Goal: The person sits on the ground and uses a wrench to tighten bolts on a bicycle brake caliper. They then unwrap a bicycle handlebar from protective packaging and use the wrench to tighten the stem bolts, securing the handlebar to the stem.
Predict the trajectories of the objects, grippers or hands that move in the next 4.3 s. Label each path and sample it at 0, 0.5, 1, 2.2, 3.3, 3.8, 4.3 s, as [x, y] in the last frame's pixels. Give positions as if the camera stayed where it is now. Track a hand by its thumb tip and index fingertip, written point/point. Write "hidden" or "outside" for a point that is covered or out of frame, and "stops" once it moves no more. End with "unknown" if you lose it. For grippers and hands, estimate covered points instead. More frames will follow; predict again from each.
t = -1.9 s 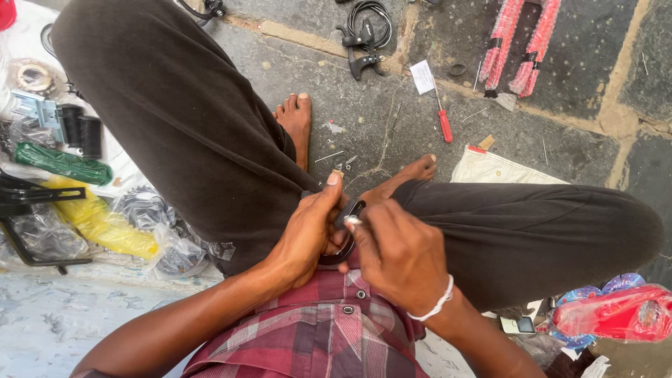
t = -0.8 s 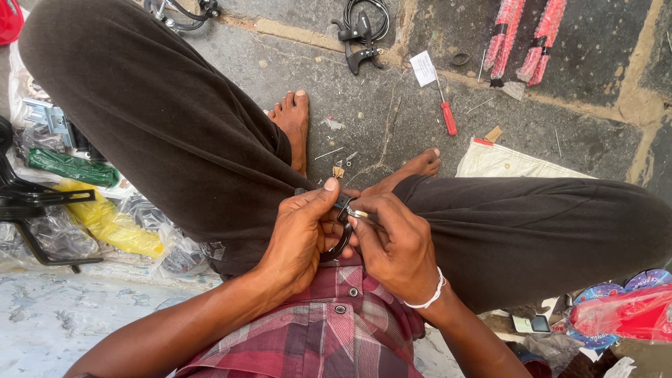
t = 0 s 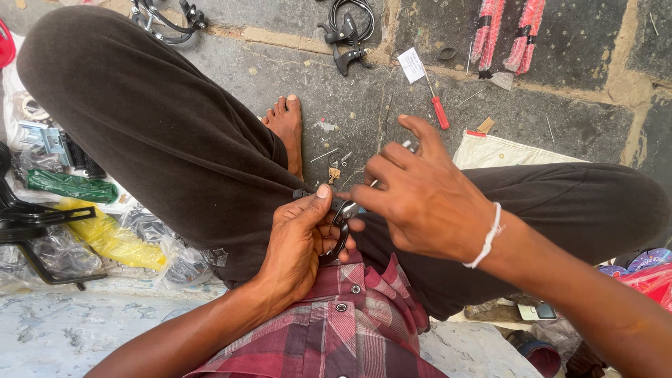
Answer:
black brake caliper: [337, 231] [335, 229] [338, 238] [338, 229] [342, 230] [350, 37] [209, 70]
small silver wrench: [373, 184] [373, 200] hidden [360, 216] [373, 215] hidden hidden
left hand: [322, 186]/[351, 200] [318, 186]/[349, 198] [320, 190]/[345, 216] [319, 193]/[347, 204] [336, 192]/[355, 207] [350, 57]/[332, 46] [336, 44]/[321, 49]
right hand: [386, 202]/[356, 193] [401, 194]/[373, 191] [364, 215]/[362, 197] [369, 216]/[376, 213] [362, 222]/[378, 209] unknown

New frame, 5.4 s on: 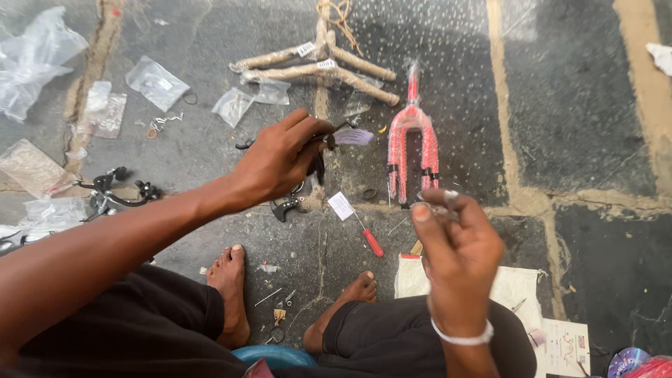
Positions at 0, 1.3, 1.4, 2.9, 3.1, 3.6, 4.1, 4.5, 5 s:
black brake caliper: [318, 142] [304, 177] [304, 175] [292, 211] [291, 204] [291, 203] [291, 209] [312, 207] [308, 216]
small silver wrench: [433, 208] [357, 179] [361, 181] hidden hidden hidden [373, 210] [376, 201] [351, 210]
coiled black brake cable: [318, 168] [242, 308] stops
white paper tag: [354, 136] [345, 217] stops
left hand: [320, 146]/[326, 131] [294, 199]/[280, 163] [284, 199]/[297, 172] [289, 185]/[301, 213] [271, 175]/[299, 207] [263, 174]/[294, 202] [267, 181]/[301, 205] [286, 199]/[320, 210] [293, 225]/[316, 223]
right hand: [420, 208]/[425, 195] [340, 184]/[340, 195] [343, 179]/[341, 192] [332, 230]/[327, 222] [324, 219]/[336, 214] [310, 231]/[321, 218] [329, 217]/[349, 184] [336, 212]/[358, 180] [361, 195]/[359, 193]

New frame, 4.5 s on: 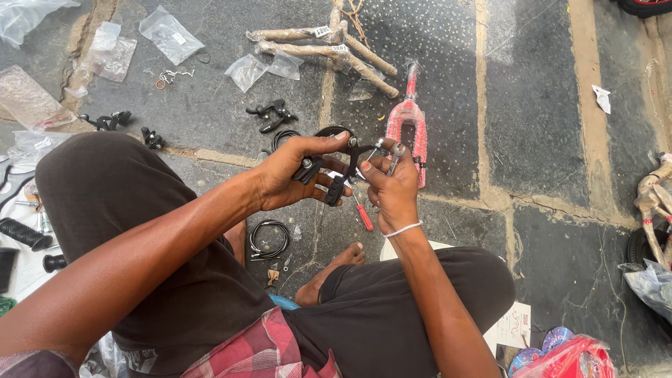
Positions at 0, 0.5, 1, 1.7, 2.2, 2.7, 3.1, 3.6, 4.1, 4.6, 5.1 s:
black brake caliper: [338, 160] [333, 168] [335, 139] [341, 161] [343, 167] [343, 170] [345, 176] [339, 171] [279, 158] [197, 243] [248, 231]
small silver wrench: [395, 160] [374, 164] [353, 169] [388, 156] [381, 162] [385, 160] [389, 159] [383, 159] hidden hidden hidden
red-handled screwdriver: [362, 212] [362, 212] [362, 212] [362, 212] [362, 212] [362, 212] [362, 212] [362, 212] [362, 212] [317, 216] [271, 286]
left hand: [339, 133]/[355, 155] [343, 154]/[349, 167] [339, 151]/[340, 153] [351, 183]/[346, 154] [347, 187]/[342, 157] [351, 195]/[345, 159] [354, 205]/[348, 161] [344, 195]/[338, 165] [267, 136]/[273, 158] [172, 219]/[195, 235] [210, 218]/[230, 243]
right hand: [362, 164]/[379, 143] [383, 153]/[380, 153] [367, 175]/[364, 156] [378, 149]/[382, 145] [373, 160]/[375, 157] [373, 151]/[382, 167] [375, 146]/[385, 175] [372, 150]/[379, 155] [327, 196]/[337, 205] [322, 219]/[324, 221] [282, 319]/[289, 294]

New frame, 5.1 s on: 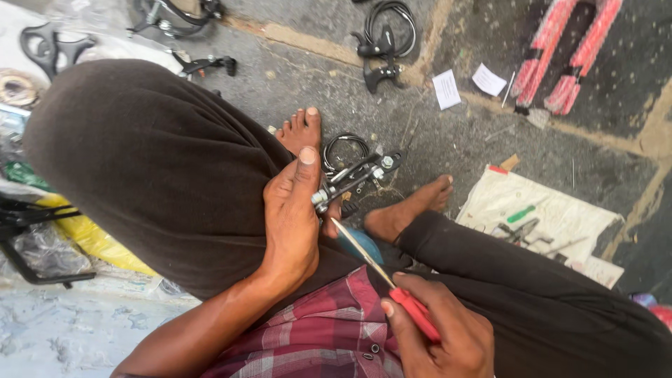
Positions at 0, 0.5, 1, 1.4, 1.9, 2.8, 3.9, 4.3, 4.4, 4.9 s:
black brake caliper: [355, 178] [359, 185] [356, 185] [348, 190] [348, 191] [328, 156] [368, 212] [378, 250] [372, 293] [414, 304]
small silver wrench: hidden [367, 167] [367, 167] [367, 167] [367, 167] [367, 167] [391, 216] [399, 244] [397, 282] [416, 265]
red-handled screwdriver: [397, 292] [393, 297] [398, 301] [384, 301] [372, 293] [408, 135] [509, 147] stops
left hand: [305, 155]/[329, 189] [312, 160]/[337, 194] [313, 161]/[338, 195] [311, 166]/[327, 199] [306, 168]/[323, 196] [300, 161]/[325, 162] [372, 239]/[375, 186] [389, 269]/[407, 222] [379, 298]/[406, 260] [423, 332]/[427, 291]
right hand: [390, 299]/[402, 274] [385, 314]/[399, 288] [390, 316]/[413, 293] [393, 315]/[399, 297] [369, 316]/[386, 287] [395, 147]/[404, 146] [406, 243]/[401, 239] [417, 279]/[407, 267] [415, 301]/[408, 285] [433, 285]/[437, 264]

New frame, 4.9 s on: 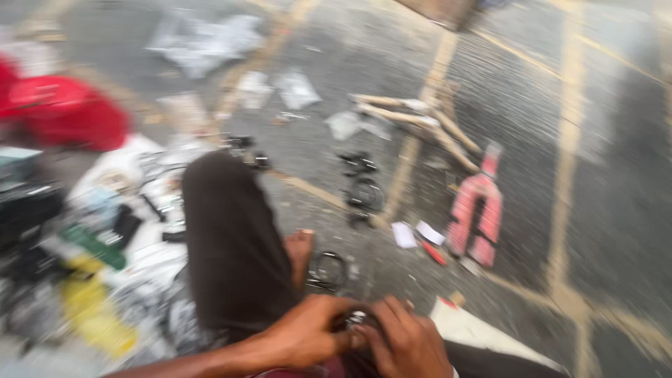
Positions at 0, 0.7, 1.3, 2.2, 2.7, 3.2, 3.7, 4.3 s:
black brake caliper: [352, 320] [325, 335] [328, 333] [319, 335] [326, 337] [319, 336] [317, 339] [316, 341]
small silver wrench: [359, 318] [343, 320] [335, 322] [337, 316] [338, 322] [330, 319] stops
left hand: [357, 338]/[362, 316] [337, 341]/[341, 320] [334, 343]/[338, 323] [330, 302]/[337, 324] [330, 309]/[327, 330] [322, 300]/[326, 321] [323, 300]/[323, 331] [322, 300]/[323, 334]
right hand: [370, 328]/[372, 308] [339, 329]/[340, 313] [346, 326]/[343, 309] [343, 326]/[347, 315] [339, 327]/[344, 320] [335, 326]/[335, 317] stops

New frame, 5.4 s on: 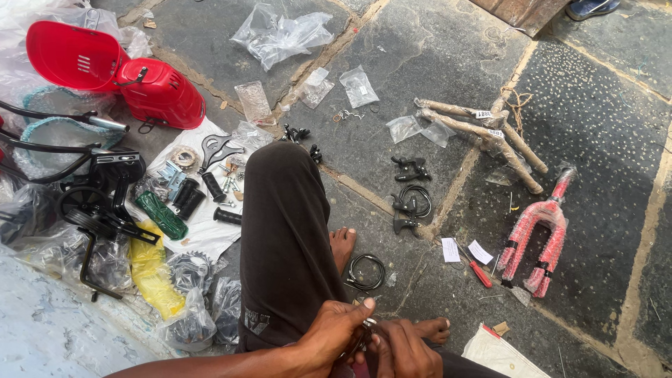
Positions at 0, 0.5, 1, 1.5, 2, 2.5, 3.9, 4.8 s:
black brake caliper: [359, 340] [350, 329] [359, 323] [355, 323] [353, 323] [354, 326] [355, 315] [384, 327]
small silver wrench: [371, 323] [445, 301] [395, 305] [482, 319] [425, 304] [393, 309] [372, 320] hidden
left hand: [370, 300]/[369, 334] [366, 283]/[374, 314] [373, 279]/[384, 308] [371, 280]/[382, 309] [370, 281]/[379, 310] [372, 284]/[380, 313] [362, 284]/[367, 298] [392, 307]/[395, 311]
right hand: [381, 331]/[381, 323] [433, 310]/[432, 305] [419, 322]/[415, 310] [451, 324]/[447, 317] [430, 321]/[430, 318] [413, 314]/[406, 303] [382, 326]/[391, 322] [403, 323]/[387, 310]

